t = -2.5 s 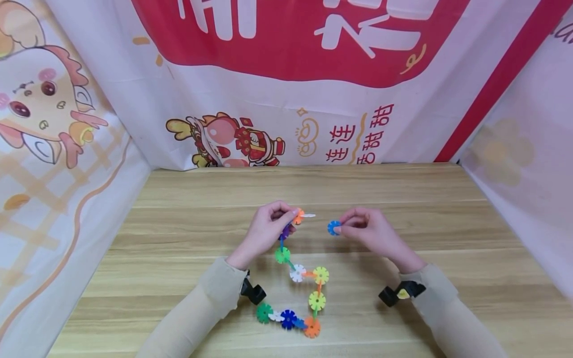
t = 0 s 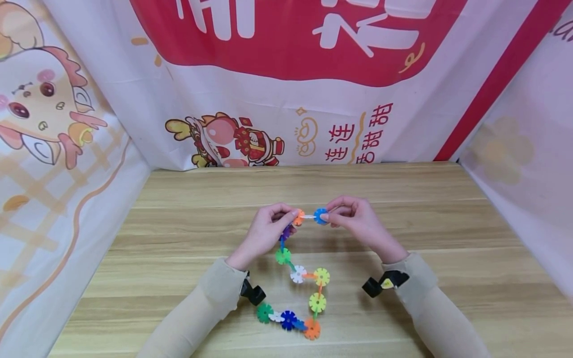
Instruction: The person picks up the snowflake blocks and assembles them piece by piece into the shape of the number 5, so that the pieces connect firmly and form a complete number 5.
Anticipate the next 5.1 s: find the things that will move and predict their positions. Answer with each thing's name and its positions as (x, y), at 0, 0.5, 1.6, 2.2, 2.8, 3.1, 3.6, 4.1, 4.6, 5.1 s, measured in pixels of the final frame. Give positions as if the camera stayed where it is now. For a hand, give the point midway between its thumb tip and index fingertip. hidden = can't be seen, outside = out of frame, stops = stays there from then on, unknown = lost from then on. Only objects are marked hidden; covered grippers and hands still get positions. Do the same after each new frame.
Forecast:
multicolored snowflake block assembly: (298, 274) (299, 275) (299, 250) (298, 248) (298, 248) (298, 248) (300, 243) (300, 231) (306, 225) (308, 218)
blue snowflake block: (321, 216) (320, 217) (313, 196) (310, 195) (309, 197) (309, 198) (306, 200) (312, 222) (314, 250) (318, 273)
left hand: (294, 213) (295, 214) (288, 195) (285, 194) (285, 195) (285, 195) (280, 198) (286, 212) (289, 227) (284, 224)
right hand: (319, 212) (318, 214) (321, 201) (308, 257) (304, 295) (304, 294) (309, 278) (319, 230) (325, 193) (325, 182)

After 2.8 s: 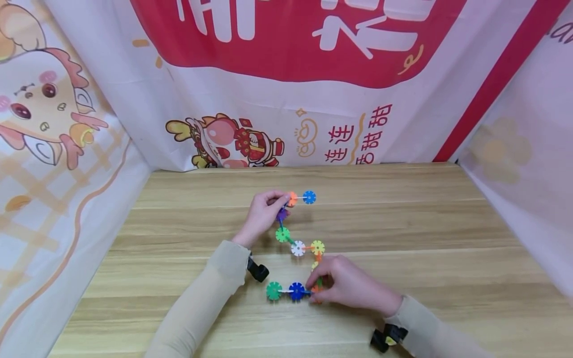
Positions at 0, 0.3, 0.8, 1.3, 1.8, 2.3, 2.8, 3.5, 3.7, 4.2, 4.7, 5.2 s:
multicolored snowflake block assembly: (298, 249) (297, 248) (299, 243) (300, 231) (306, 225) (308, 218) (305, 219) (310, 220) (308, 220) (303, 218) (307, 217) (304, 222)
blue snowflake block: (309, 198) (309, 199) (306, 201) (312, 222) (314, 250) (318, 273) (295, 281) (279, 263) (279, 263) (280, 270) (286, 266) (286, 269)
left hand: (285, 195) (285, 196) (280, 199) (286, 212) (288, 227) (284, 224) (293, 196) (280, 188) (279, 185) (276, 170) (277, 177) (275, 186)
right hand: (304, 295) (304, 294) (309, 278) (319, 230) (325, 194) (325, 183) (308, 188) (306, 204) (310, 218) (310, 238) (315, 235) (313, 235)

